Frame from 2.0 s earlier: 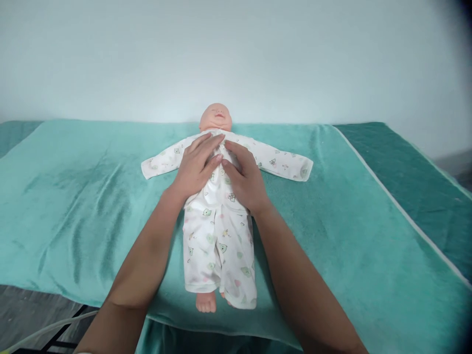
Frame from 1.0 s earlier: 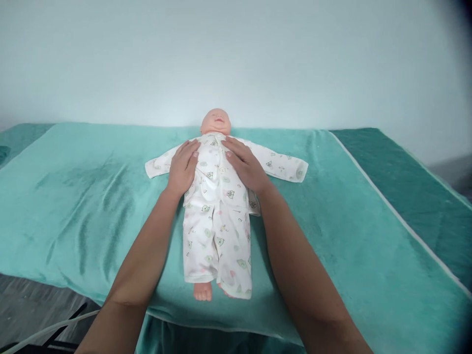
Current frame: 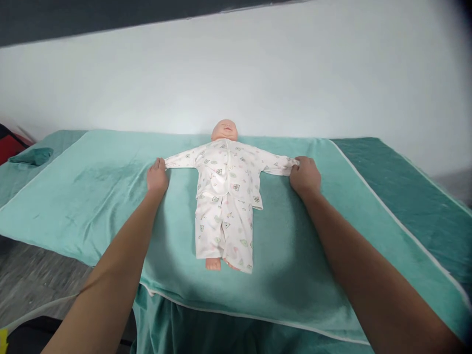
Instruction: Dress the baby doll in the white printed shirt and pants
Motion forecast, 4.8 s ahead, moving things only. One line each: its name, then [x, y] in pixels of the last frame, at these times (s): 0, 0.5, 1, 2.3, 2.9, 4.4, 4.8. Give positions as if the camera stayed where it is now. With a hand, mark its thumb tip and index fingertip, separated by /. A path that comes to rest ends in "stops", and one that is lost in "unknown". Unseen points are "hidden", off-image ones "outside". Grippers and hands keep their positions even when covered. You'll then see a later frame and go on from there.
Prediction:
left hand: [161, 172]/[162, 160] [161, 171]/[165, 162] [163, 178]/[163, 166] [163, 178]/[164, 168] stops
right hand: [296, 166]/[295, 159] [295, 160]/[292, 154] [240, 188]/[237, 177] [196, 278]/[193, 244] [214, 264]/[217, 276] [249, 273]/[247, 277] [246, 277]/[250, 268]

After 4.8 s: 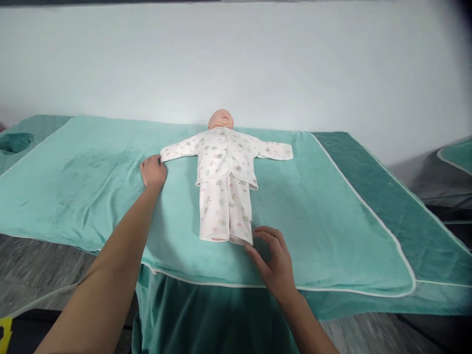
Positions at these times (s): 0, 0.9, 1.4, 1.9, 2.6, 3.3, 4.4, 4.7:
right hand: [246, 243]/[250, 235] [257, 191]/[254, 192] [236, 169]/[244, 155] [236, 177]/[229, 177] [234, 175]/[228, 176] [239, 176]/[232, 176] [238, 156]/[232, 149] [214, 139]/[219, 130]

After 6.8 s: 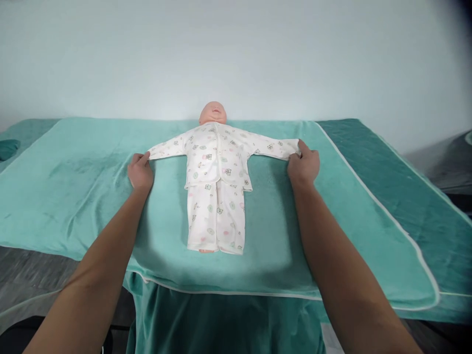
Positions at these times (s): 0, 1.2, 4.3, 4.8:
white garment with teal prints: hidden hidden [90, 275] [128, 258]
left hand: [146, 160]/[149, 153] [146, 168]/[149, 159] [88, 278]/[55, 274] unknown
right hand: [295, 156]/[300, 142] [284, 162]/[298, 154] [317, 198]/[314, 187] [249, 246]/[275, 197]

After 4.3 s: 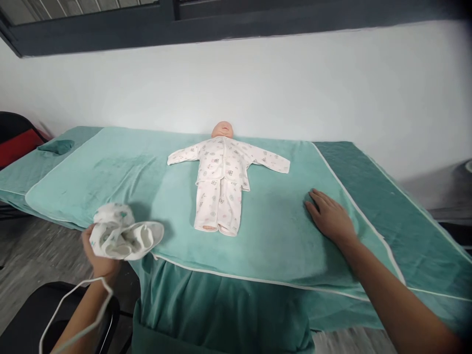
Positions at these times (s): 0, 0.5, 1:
white garment with teal prints: [124, 234] [155, 220] [194, 203]
right hand: [307, 202]/[307, 195] [241, 220]/[262, 187] [200, 197]/[218, 172]

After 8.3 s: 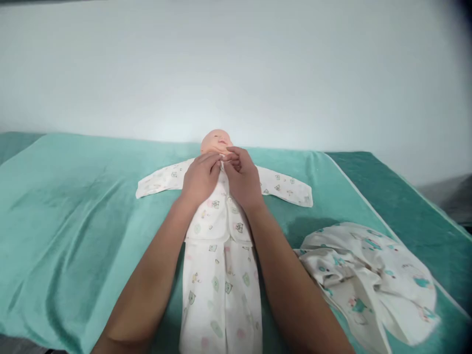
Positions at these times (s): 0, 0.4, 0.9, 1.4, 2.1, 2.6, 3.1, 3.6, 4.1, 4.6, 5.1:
white printed baby shirt: [221, 202] [220, 200] [220, 200] [220, 200] [220, 200] [221, 200] [220, 200] [220, 202] [218, 201] [219, 202] [218, 188]
left hand: [215, 161]/[224, 157] [215, 163]/[227, 157] [215, 163]/[226, 158] [215, 164]/[227, 160] [222, 178]/[227, 175] [224, 178]/[225, 178] [229, 197]/[228, 200] [222, 201]/[222, 201] [225, 201]/[221, 204] [224, 198]/[212, 206] [163, 177]/[157, 174]
right hand: [224, 162]/[224, 149] [227, 163]/[224, 152] [226, 160]/[223, 153] [232, 158]/[233, 154] [227, 156]/[225, 161] [225, 157]/[223, 169] [242, 145]/[236, 161] [220, 175]/[219, 186] [227, 189]/[224, 185] [233, 190]/[229, 188] [268, 175]/[266, 174]

